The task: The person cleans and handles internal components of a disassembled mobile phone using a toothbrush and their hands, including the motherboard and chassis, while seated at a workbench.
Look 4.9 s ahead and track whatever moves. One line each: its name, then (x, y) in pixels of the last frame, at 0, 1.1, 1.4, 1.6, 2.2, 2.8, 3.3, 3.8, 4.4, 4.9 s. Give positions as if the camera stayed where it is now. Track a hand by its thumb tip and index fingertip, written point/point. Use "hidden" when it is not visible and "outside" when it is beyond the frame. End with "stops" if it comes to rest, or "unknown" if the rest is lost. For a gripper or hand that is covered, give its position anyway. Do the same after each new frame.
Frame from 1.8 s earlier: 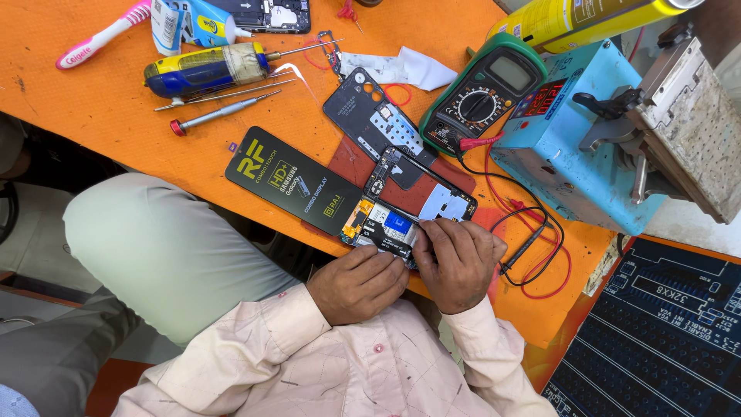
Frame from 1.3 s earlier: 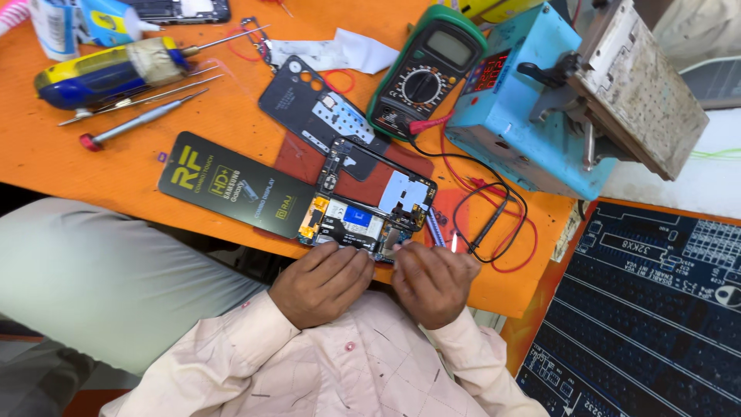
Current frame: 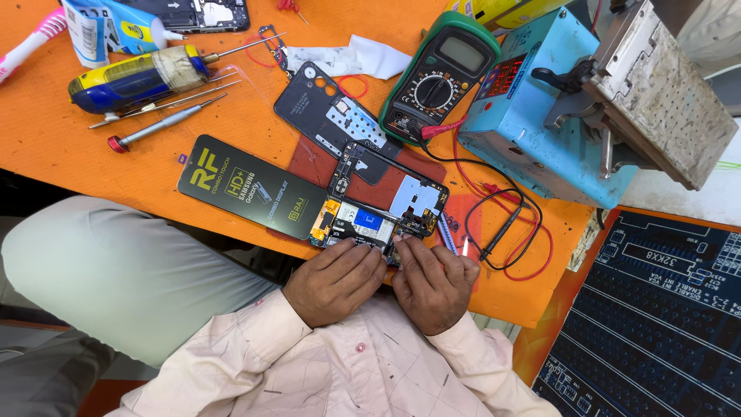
left hand: (373, 277)/(380, 261) (373, 273)/(383, 256) (372, 274)/(381, 256) (373, 275)/(383, 255) (355, 273)/(358, 261) (355, 279)/(364, 265) (332, 241)/(324, 236) (331, 235)/(325, 230) stops
right hand: (406, 264)/(400, 238) (406, 270)/(398, 247) (404, 275)/(398, 250) (401, 278)/(396, 255) stops

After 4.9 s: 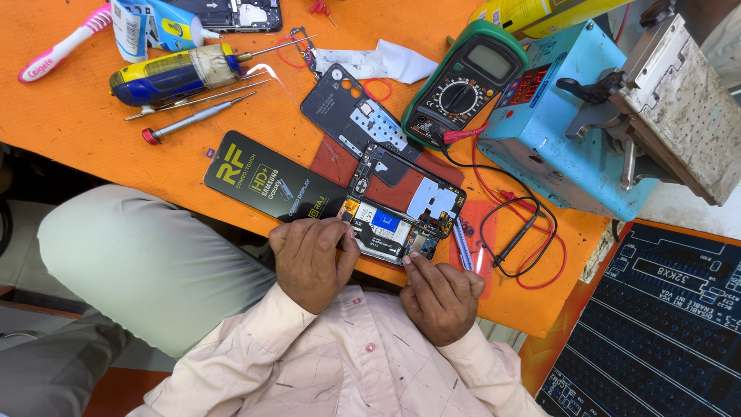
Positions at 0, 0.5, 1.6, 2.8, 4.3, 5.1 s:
left hand: (349, 230)/(344, 226) (356, 227)/(344, 217) (386, 261)/(395, 251) (248, 200)/(221, 182) (260, 206)/(260, 179) (253, 220)/(263, 196)
right hand: (415, 277)/(409, 259) (419, 275)/(413, 254) (492, 241)/(506, 244) (558, 238)/(582, 226) (420, 241)/(435, 221) (405, 223)/(411, 215)

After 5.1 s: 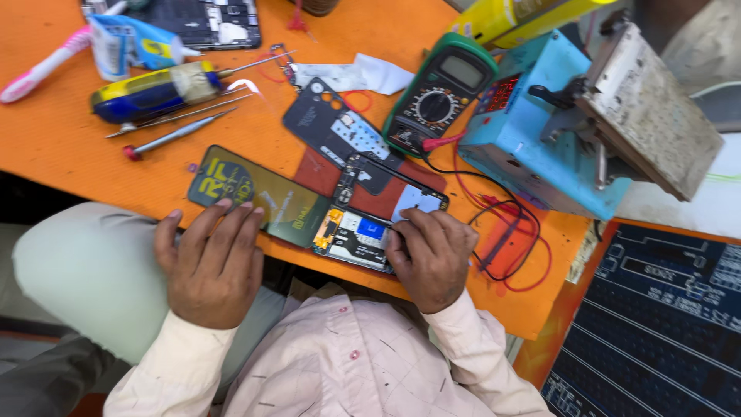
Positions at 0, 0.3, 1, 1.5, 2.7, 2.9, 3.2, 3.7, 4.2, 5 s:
left hand: (245, 234)/(255, 210) (248, 234)/(256, 211) (257, 249)/(255, 208) (289, 252)/(296, 224) (267, 232)/(254, 183) (298, 249)/(304, 201) (275, 246)/(270, 201) (302, 262)/(307, 217) (295, 250)/(304, 203) (261, 254)/(266, 217)

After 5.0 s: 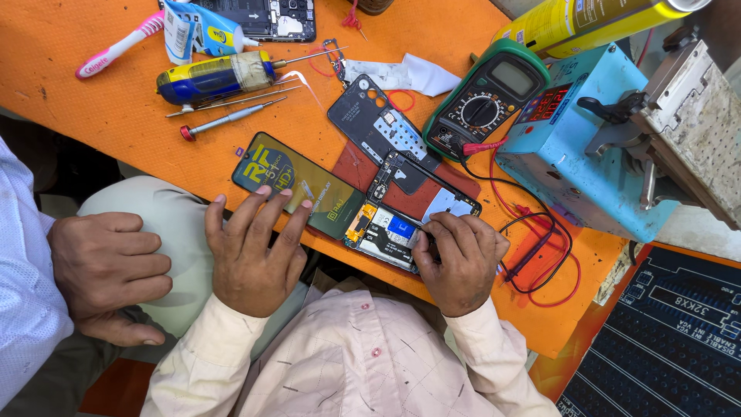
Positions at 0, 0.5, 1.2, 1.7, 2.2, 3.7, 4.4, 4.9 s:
left hand: (294, 239)/(303, 204) (302, 245)/(312, 213) (326, 267)/(335, 234) (310, 239)/(311, 200) (323, 234)/(330, 192) (283, 219)/(283, 190) (324, 252)/(333, 227) (373, 281)/(383, 261)
right hand: (423, 233)/(428, 226) (421, 234)/(427, 225) (421, 234)/(426, 226) (421, 235)/(427, 228) (420, 236)/(427, 228) (421, 236)/(428, 228) (424, 239)/(429, 230) (449, 259)/(456, 251)

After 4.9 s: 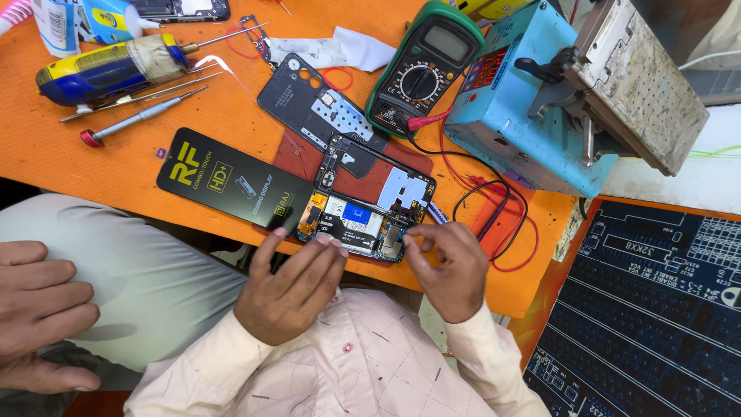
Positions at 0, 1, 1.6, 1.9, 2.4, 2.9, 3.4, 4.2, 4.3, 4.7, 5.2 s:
black phone midframe: (375, 180) (375, 180) (375, 180) (375, 180) (375, 180) (375, 180) (375, 180) (382, 175) (380, 172) (317, 130) (342, 124)
left hand: (332, 274)/(339, 252) (344, 283)/(353, 263) (343, 281)/(351, 263) (344, 284)/(351, 262) (344, 286)/(351, 265) (345, 283)/(351, 263) (344, 282)/(350, 262) (344, 282)/(350, 263) (343, 283)/(350, 264) (333, 272)/(337, 259) (291, 150)/(247, 64)
right hand: (408, 241)/(414, 232) (393, 236)/(398, 228) (392, 236)/(397, 227) (392, 236)/(397, 227) (391, 234)/(396, 227) (393, 230)/(397, 224) (404, 226)/(411, 213) (408, 223)/(412, 215) (406, 223)/(410, 216) (360, 198)/(366, 189) (392, 186)/(393, 175)

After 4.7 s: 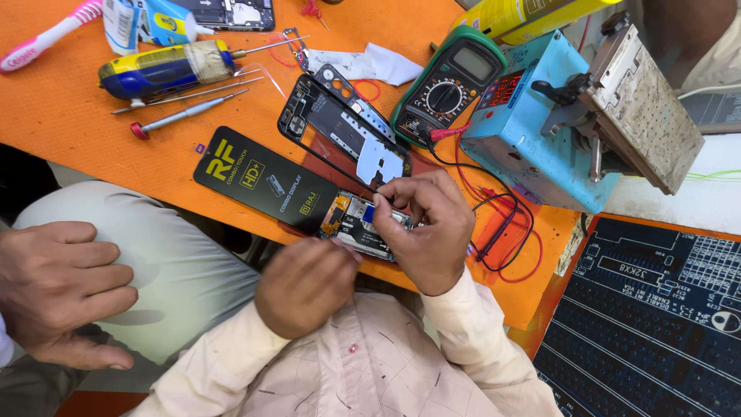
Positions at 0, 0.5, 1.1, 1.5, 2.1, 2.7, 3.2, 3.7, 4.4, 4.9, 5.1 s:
black phone midframe: (344, 133) (367, 129) (365, 124) (367, 127) (364, 127) (340, 115) (335, 98) stops
left hand: (350, 270)/(355, 257) (324, 148)/(290, 65) (358, 185)/(366, 170) (361, 204)/(399, 183) (355, 193)/(375, 168) (307, 86)/(302, 42) (309, 70)/(297, 35) (334, 109)/(324, 58) (293, 230)/(294, 215) (296, 227)/(295, 207) (315, 233)/(314, 215)
right hand: (381, 200)/(388, 192) (412, 191)/(414, 180) (409, 174)/(405, 166) (404, 173)/(403, 166) (407, 177)/(403, 169) (410, 154)/(408, 139) (431, 216)/(438, 204) (406, 243)/(413, 235) (400, 241)/(407, 233) (397, 239)/(407, 231) (356, 236)/(363, 226)

